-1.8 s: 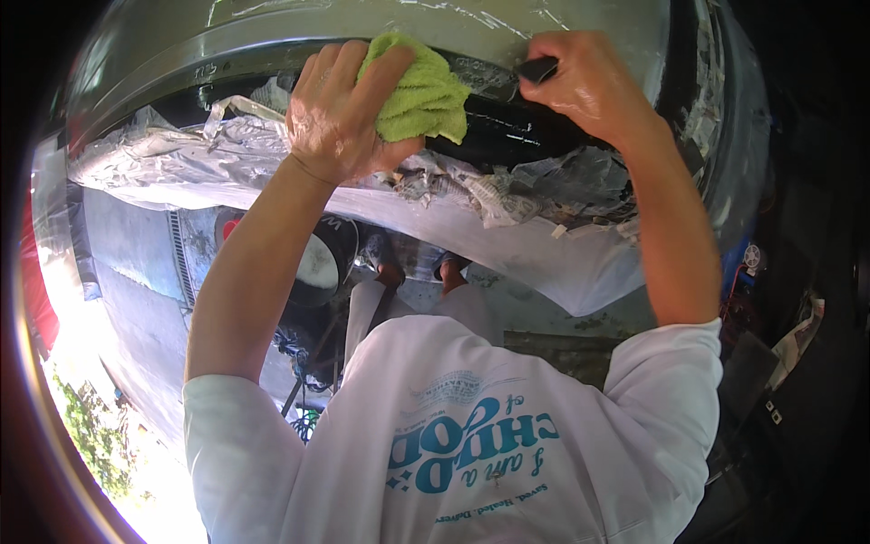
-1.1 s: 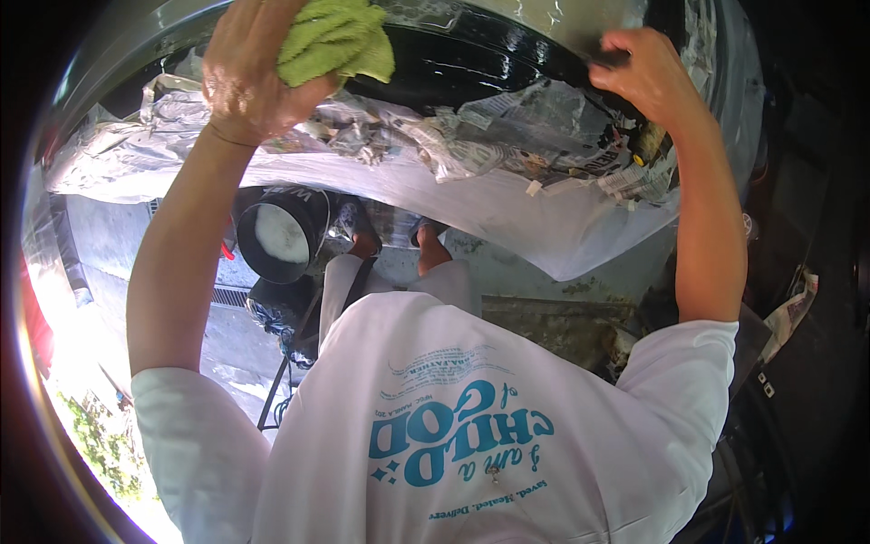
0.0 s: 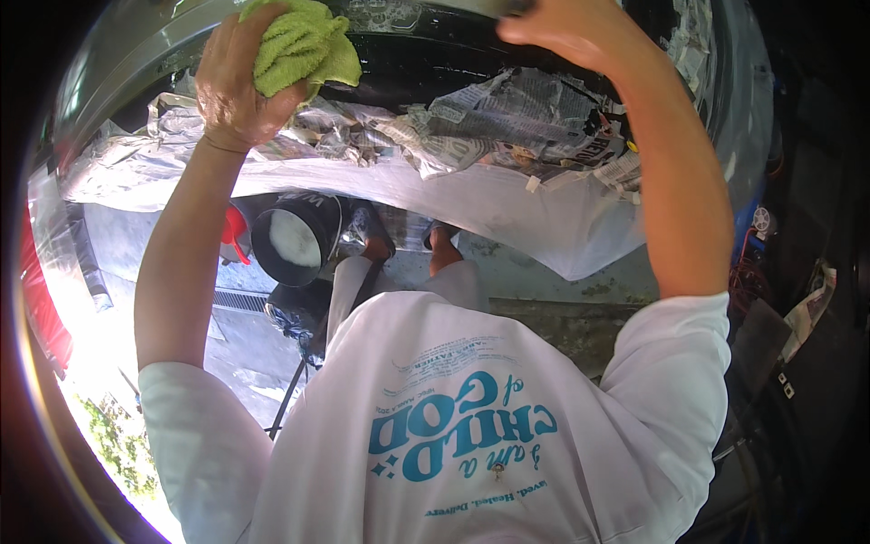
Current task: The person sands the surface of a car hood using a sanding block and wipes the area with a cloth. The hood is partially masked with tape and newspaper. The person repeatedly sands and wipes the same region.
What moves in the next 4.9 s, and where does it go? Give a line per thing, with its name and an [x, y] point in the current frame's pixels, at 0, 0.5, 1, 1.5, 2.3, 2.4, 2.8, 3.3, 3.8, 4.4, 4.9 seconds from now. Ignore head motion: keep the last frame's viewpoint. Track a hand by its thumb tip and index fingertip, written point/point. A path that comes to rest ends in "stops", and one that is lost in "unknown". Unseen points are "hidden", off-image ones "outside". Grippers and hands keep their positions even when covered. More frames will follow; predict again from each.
green cloth: [304, 49] [312, 44] [306, 45] [316, 26] [326, 44] stops
black sandpaper-wrapped sanding block: [514, 7] outside [645, 77] [510, 221] [529, 246] [537, 245] [556, 235] [280, 87] [202, 26] [186, 30] [185, 36]
wooden-handled putty scraper: [654, 119] [654, 119] [654, 119] [654, 119] [654, 119] [654, 119] [654, 119] [662, 106] [666, 99] [631, 83] [624, 74]
left hand: [318, 68]/outside [320, 67]/[292, 0] [315, 69]/outside [315, 38]/outside [494, 69]/[465, 0] [494, 67]/outside [532, 170]/[522, 116] [314, 78]/[338, 40] [203, 17]/outside [213, 45]/[196, 26] [221, 57]/[199, 31]
right hand: [529, 31]/[538, 15] [488, 20]/[494, 3] [637, 83]/[644, 76] [513, 216]/[524, 193] [535, 238]/[539, 224] [542, 239]/[546, 224] [567, 231]/[574, 213] [649, 112]/[665, 117] [658, 115]/[647, 95] [616, 80]/[634, 91] [606, 71]/[618, 75]

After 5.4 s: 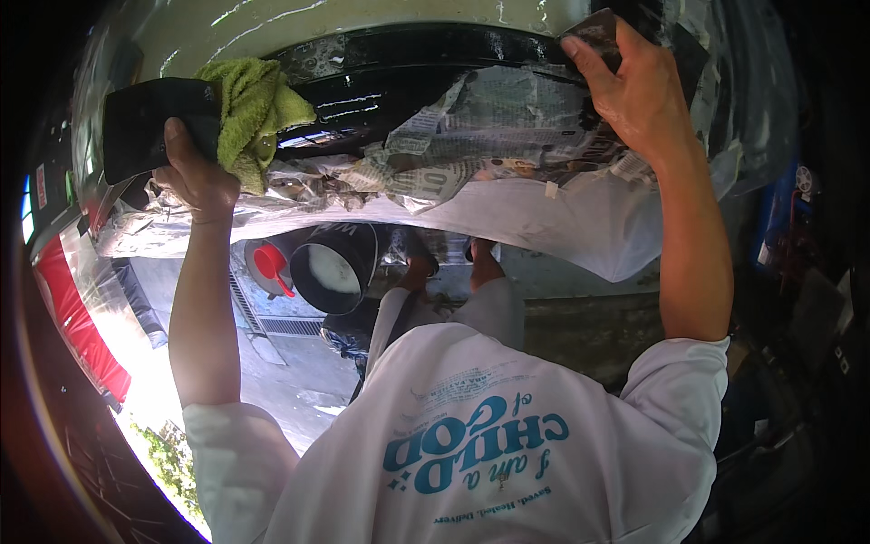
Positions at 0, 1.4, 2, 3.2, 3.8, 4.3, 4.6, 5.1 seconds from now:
black sandpaper-wrapped sanding block: [160, 126] [177, 130] [189, 116] [213, 95] [216, 90] [219, 91] [213, 89] [218, 83]
wooden-handled putty scraper: [597, 37] [565, 30] [514, 11] [396, 3] [459, 17] [390, 20] [476, 20] [479, 23]
left hand: [203, 136]/[165, 123] [195, 130]/[196, 117] [209, 119]/[206, 99] [234, 108]/[218, 89] [235, 110]/[213, 79] [235, 96]/[235, 98] [225, 96]/[229, 91] [229, 90]/[231, 83]
right hand: [569, 46]/[591, 40] [532, 42]/[564, 47] [480, 30]/[527, 34] [380, 18]/[433, 11] [442, 28]/[478, 24] [394, 34]/[429, 29] [470, 29]/[504, 33] [467, 31]/[506, 36]

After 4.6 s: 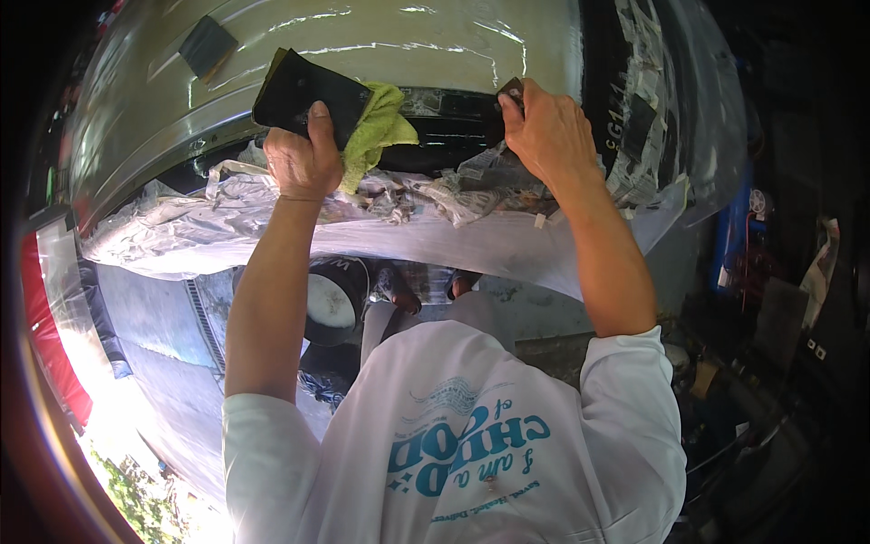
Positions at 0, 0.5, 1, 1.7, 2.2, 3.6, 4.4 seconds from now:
black sandpaper-wrapped sanding block: [310, 98] [316, 94] [310, 99] [309, 99] [301, 101] [284, 107] [276, 111]
wooden-handled putty scraper: [513, 94] [517, 97] [536, 100] [582, 118] [572, 115] [589, 145] [609, 142]
left hand: [324, 107]/[319, 105] [330, 103]/[323, 99] [325, 104]/[320, 103] [324, 104]/[317, 100] [319, 111]/[311, 102] [302, 106]/[298, 111] [293, 106]/[292, 117]
right hand: [510, 100]/[527, 103] [510, 101]/[529, 106] [527, 105]/[545, 112] [575, 119]/[587, 121] [562, 115]/[570, 117] [583, 127]/[580, 138] [601, 135]/[597, 133]

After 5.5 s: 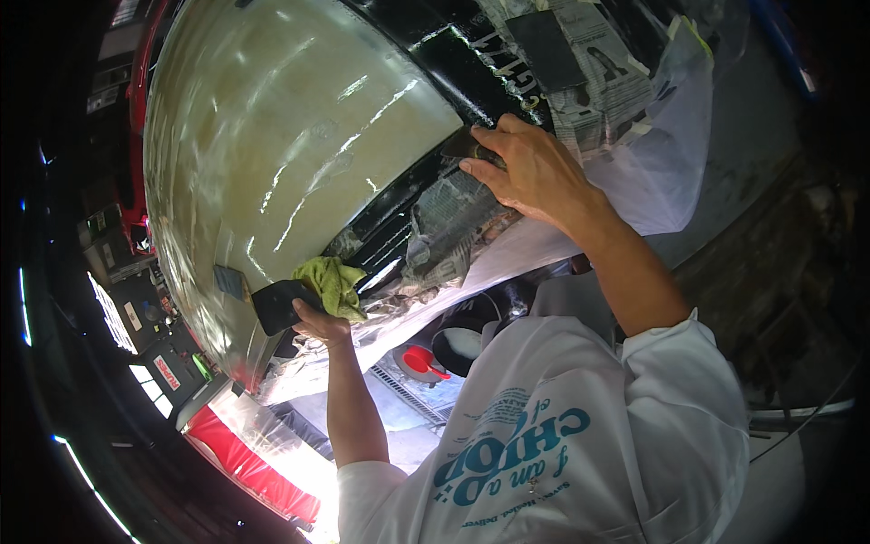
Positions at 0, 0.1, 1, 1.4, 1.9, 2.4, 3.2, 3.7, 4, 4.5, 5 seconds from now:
wooden-handled putty scraper: [469, 147] [469, 146] [465, 142] [466, 143] [464, 137] [462, 131] [449, 110] [421, 75] [459, 126] [445, 108] [472, 60]
left hand: [308, 297]/[291, 293] [309, 297]/[290, 293] [296, 300]/[290, 290] [312, 301]/[289, 297] [322, 308]/[289, 305] [323, 310]/[290, 311] [332, 306]/[295, 309] [313, 307]/[287, 304] [307, 311]/[287, 304] [316, 311]/[294, 306] [298, 310]/[302, 292]
right hand: [471, 164]/[483, 131] [470, 164]/[482, 131] [465, 160]/[477, 137] [468, 159]/[482, 135] [466, 151]/[477, 121] [465, 149]/[473, 117] [451, 126]/[460, 96] [425, 98]/[437, 71] [462, 145]/[470, 112] [449, 124]/[458, 97] [457, 83]/[467, 53]

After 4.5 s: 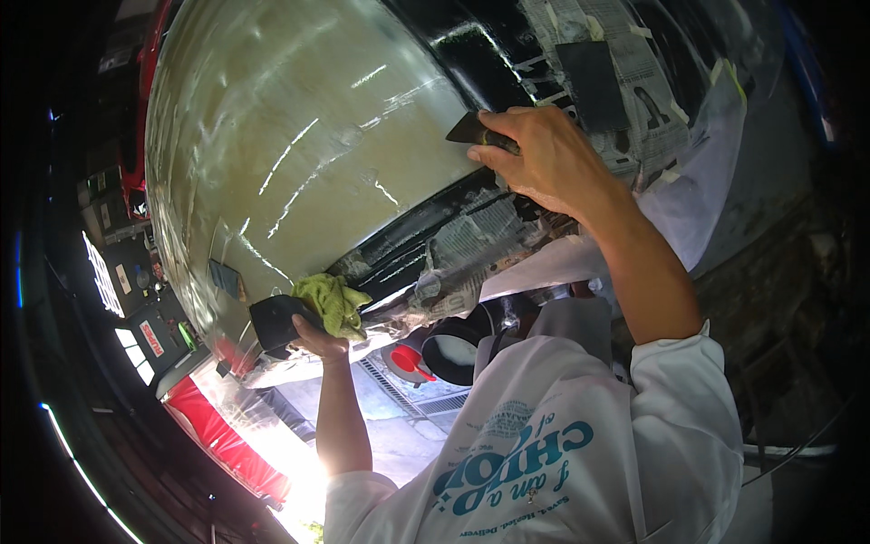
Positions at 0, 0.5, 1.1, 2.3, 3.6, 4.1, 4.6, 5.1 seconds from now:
black sandpaper-wrapped sanding block: [283, 321] [284, 316] [284, 317] [285, 318] [290, 321] [289, 316] [291, 315] [298, 309]
wooden-handled putty scraper: [476, 132] [516, 84] [448, 178] [481, 141] [457, 99] [407, 45] [477, 142] [444, 91]
left hand: [311, 314]/[288, 305] [293, 313]/[298, 293] [299, 313]/[292, 298] [299, 312]/[295, 298] [299, 319]/[298, 296] [300, 315]/[300, 293] [312, 312]/[298, 296] [302, 311]/[298, 298]
right hand: [478, 152]/[491, 120] [496, 110]/[509, 73] [475, 180]/[476, 154] [490, 159]/[496, 130] [470, 122]/[476, 96] [417, 56]/[430, 33] [480, 161]/[494, 124] [448, 110]/[469, 68]

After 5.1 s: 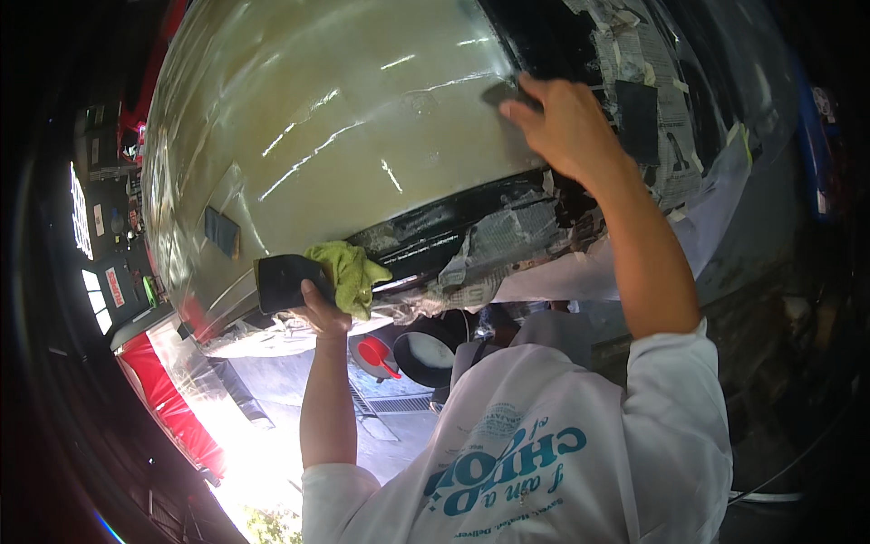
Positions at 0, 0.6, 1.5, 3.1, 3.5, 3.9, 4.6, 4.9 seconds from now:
wooden-handled putty scraper: [507, 95] [509, 184] [539, 84] [511, 84] [513, 90] [489, 40] [478, 21] outside
left hand: [297, 286]/[293, 271] [304, 281]/[299, 264] [305, 277]/[304, 260] [328, 292]/[306, 275] [309, 290]/[305, 273] [307, 287]/[304, 267] [339, 294]/[306, 288] [344, 294]/[310, 290]
right hand: [510, 113]/[531, 81] [523, 199]/[529, 167] [528, 94]/[560, 77] [517, 98]/[529, 83] [518, 99]/[529, 83] [490, 50]/[503, 39] [482, 28]/[495, 16] [466, 2]/outside

